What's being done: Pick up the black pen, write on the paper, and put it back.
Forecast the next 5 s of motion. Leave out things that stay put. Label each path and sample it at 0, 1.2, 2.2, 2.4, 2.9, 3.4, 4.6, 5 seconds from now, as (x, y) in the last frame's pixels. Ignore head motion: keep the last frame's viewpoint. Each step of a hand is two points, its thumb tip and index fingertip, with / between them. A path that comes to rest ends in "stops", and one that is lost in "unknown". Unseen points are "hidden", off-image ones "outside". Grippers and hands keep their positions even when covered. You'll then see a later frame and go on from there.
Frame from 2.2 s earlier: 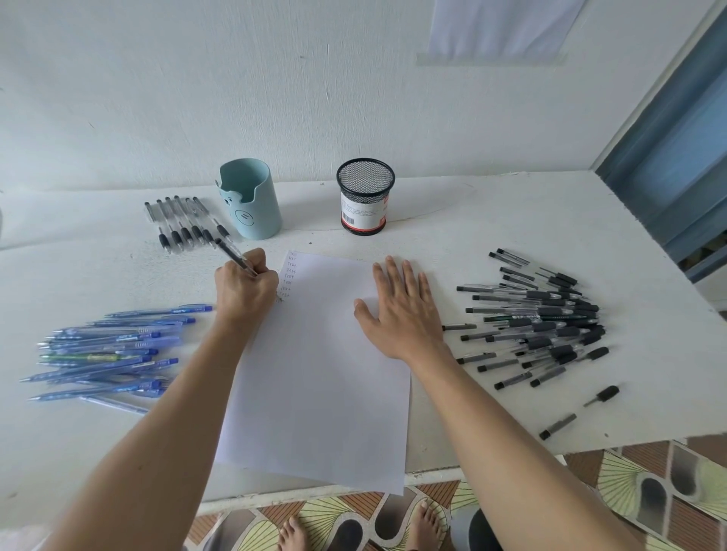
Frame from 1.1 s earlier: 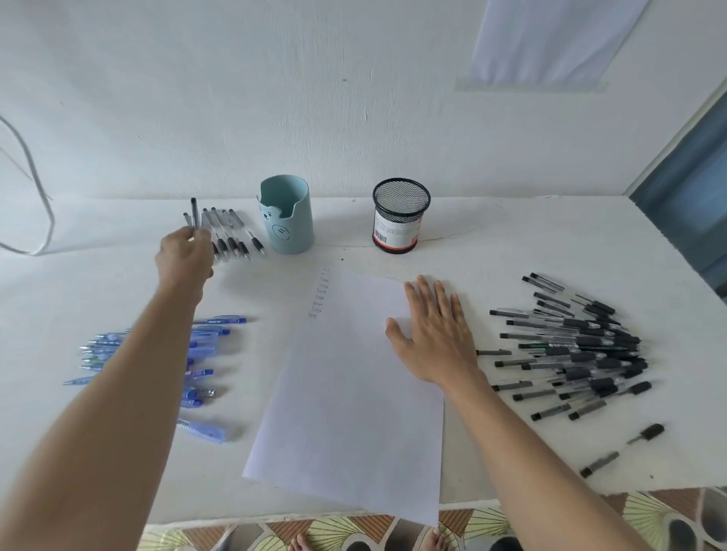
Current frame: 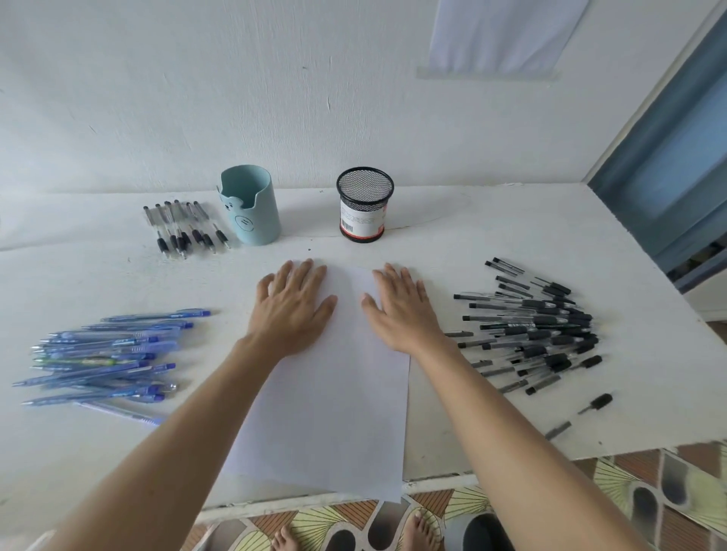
black pen: hidden (332, 338) (248, 269) (248, 276) (239, 282) (235, 278) (240, 277) (219, 279)
left hand: (331, 295)/(319, 265) (312, 294)/(316, 292) (234, 235)/(238, 270) (208, 228)/(245, 257) (279, 277)/(270, 280) (255, 297)/(242, 297) (260, 295)/(247, 297) (251, 286)/(248, 285)
right hand: (366, 295)/(375, 273) (344, 286)/(342, 282) (371, 311)/(378, 276) stops

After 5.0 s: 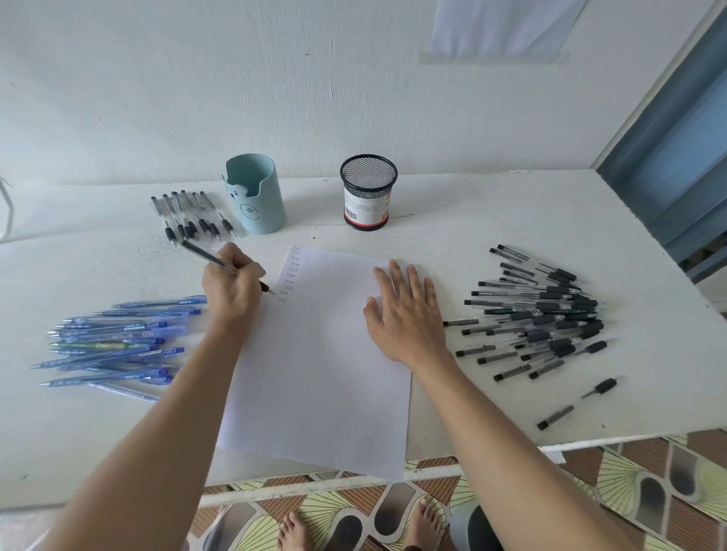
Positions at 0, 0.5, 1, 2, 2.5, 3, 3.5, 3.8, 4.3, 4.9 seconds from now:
black pen: (225, 266) (212, 250) (181, 201) hidden hidden hidden hidden hidden hidden hidden
black pen: (538, 262) (538, 262) (538, 262) (538, 262) (530, 260) (514, 249) (365, 322) (354, 324) (315, 281) (256, 254)
left hand: (257, 273)/(254, 272) (196, 221)/(226, 232) (191, 210)/(187, 214) (336, 291)/(327, 261) (336, 292)/(327, 265) (333, 292)/(325, 267) (304, 293)/(310, 269) (342, 295)/(324, 307) (315, 263)/(314, 279) (239, 213)/(259, 237)
right hand: (373, 299)/(381, 266) (373, 300)/(379, 266) (374, 300)/(379, 266) (375, 299)/(379, 269) (512, 264)/(513, 258) (504, 238)/(495, 230) (363, 297)/(360, 294) (382, 286)/(382, 275) (383, 300)/(390, 284) (376, 297)/(392, 264)

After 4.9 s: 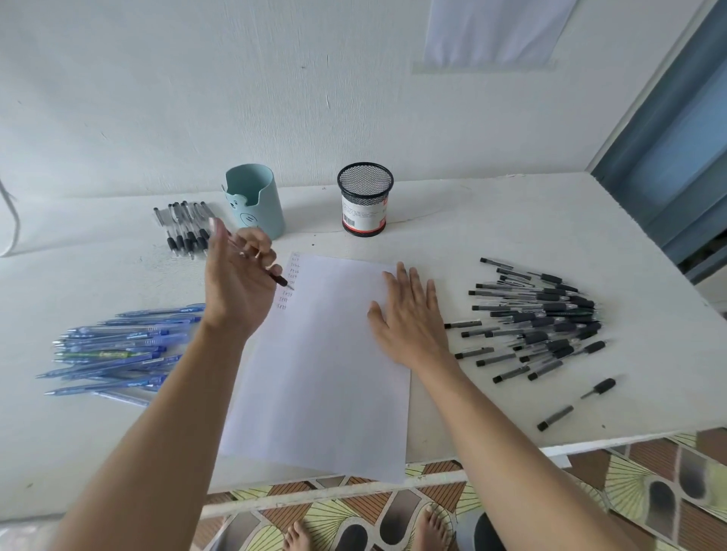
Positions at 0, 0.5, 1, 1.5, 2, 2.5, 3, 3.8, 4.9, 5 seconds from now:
black pen: (256, 261) (237, 274) (236, 279) (239, 278) (241, 278) (239, 280) (233, 281) hidden hidden hidden
left hand: (238, 222)/(258, 244) (281, 271)/(268, 273) (261, 294)/(243, 296) (261, 297)/(247, 295) (264, 297)/(249, 294) (263, 294)/(248, 295) (219, 245)/(239, 249) (190, 226)/(180, 228) (337, 294)/(327, 266) (337, 294)/(327, 266)
right hand: (375, 302)/(390, 269) (373, 303)/(387, 271) (373, 303)/(387, 271) (373, 302)/(388, 270) (373, 303)/(387, 270) (373, 303)/(388, 270) (372, 304)/(387, 271) (373, 303)/(386, 272) (457, 260)/(452, 247) (483, 261)/(485, 256)

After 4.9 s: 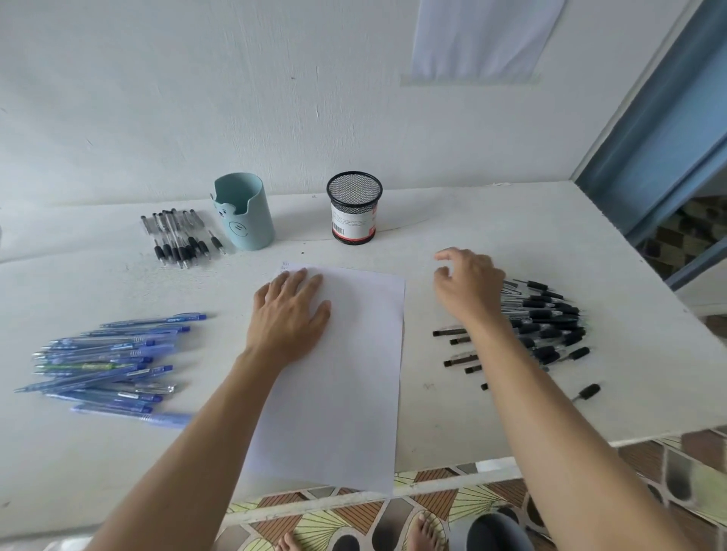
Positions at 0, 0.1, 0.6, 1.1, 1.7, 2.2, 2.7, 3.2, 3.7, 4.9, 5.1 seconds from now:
black pen: (510, 279) (510, 279) (430, 259) (346, 336) (305, 295) (227, 262) (228, 301) (223, 297) (224, 297) (205, 287) (212, 288)
left hand: (326, 302)/(316, 275) (326, 302)/(316, 275) (321, 302)/(316, 277) (336, 307)/(321, 308) (306, 288)/(304, 294) (194, 222)/(228, 253) (264, 293)/(254, 299) (247, 314)/(232, 314) (247, 313)/(232, 313) (196, 262)/(213, 271) (204, 264)/(228, 270)
right hand: (446, 268)/(441, 255) (470, 269)/(472, 264) (410, 252)/(405, 232) (358, 292)/(352, 285) (368, 304)/(370, 281) (364, 307)/(368, 282) stops

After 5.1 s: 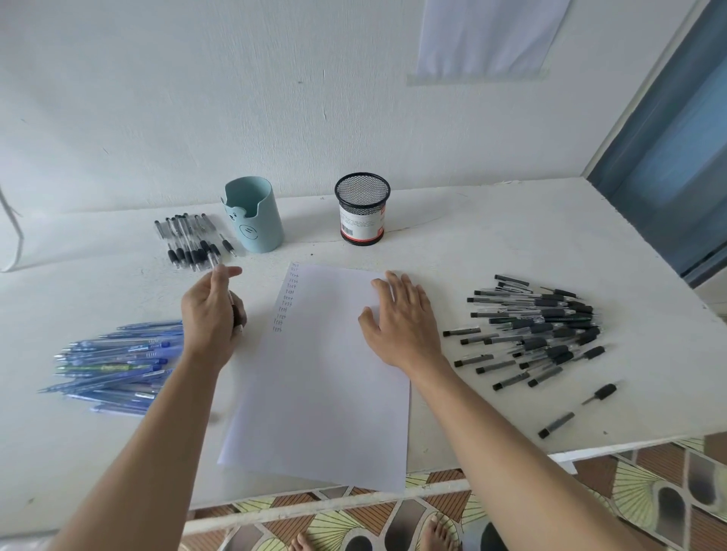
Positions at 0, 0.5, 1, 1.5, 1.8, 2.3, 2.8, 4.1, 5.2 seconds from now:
black pen: (225, 290) (198, 231) (199, 231) hidden hidden hidden hidden hidden hidden
black pen: (537, 286) (537, 286) (537, 286) (537, 286) (537, 286) (520, 276) (360, 342) (344, 338) (240, 294)
left hand: (216, 266)/(240, 272) (207, 237)/(204, 233) (203, 230)/(194, 231) (331, 299)/(320, 272) (331, 300)/(320, 274) (330, 301)/(320, 275) (321, 300)/(320, 278) (345, 324)/(332, 336) (278, 277)/(272, 287)
right hand: (369, 309)/(378, 285) (370, 310)/(378, 284) (369, 309)/(378, 285) (372, 309)/(379, 286) (449, 270)/(438, 261) (490, 267)/(490, 265) (352, 304)/(350, 299) (394, 303)/(387, 277) (384, 302)/(383, 272)

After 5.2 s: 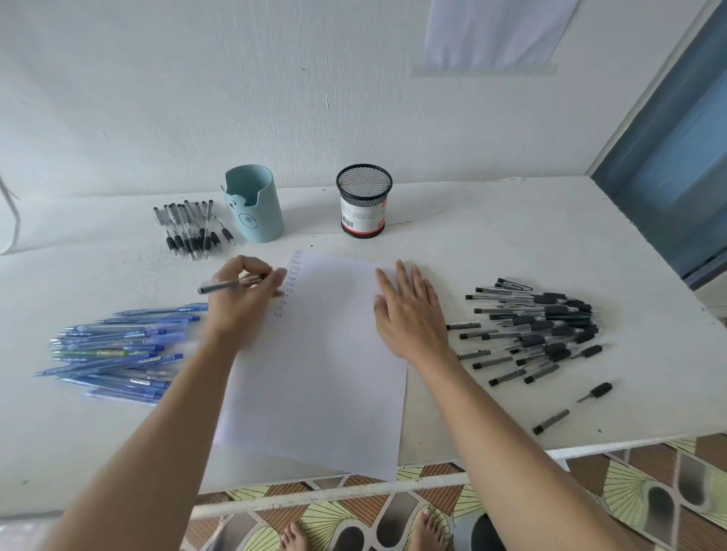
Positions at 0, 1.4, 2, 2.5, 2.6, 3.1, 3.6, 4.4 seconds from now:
black pen: (237, 283) (242, 285) (218, 284) (189, 240) (194, 233) (179, 221) hidden hidden
left hand: (276, 267)/(270, 277) (262, 304)/(246, 304) (253, 289)/(251, 288) (227, 232)/(233, 252) (218, 228)/(218, 262) (202, 222)/(179, 233) (317, 280)/(311, 264) (346, 298)/(338, 274)
right hand: (382, 295)/(382, 265) (373, 300)/(384, 265) (373, 300)/(383, 266) (368, 300)/(383, 269) (370, 301)/(383, 270) (369, 301)/(383, 269) (370, 300)/(382, 270) (519, 285)/(501, 286)

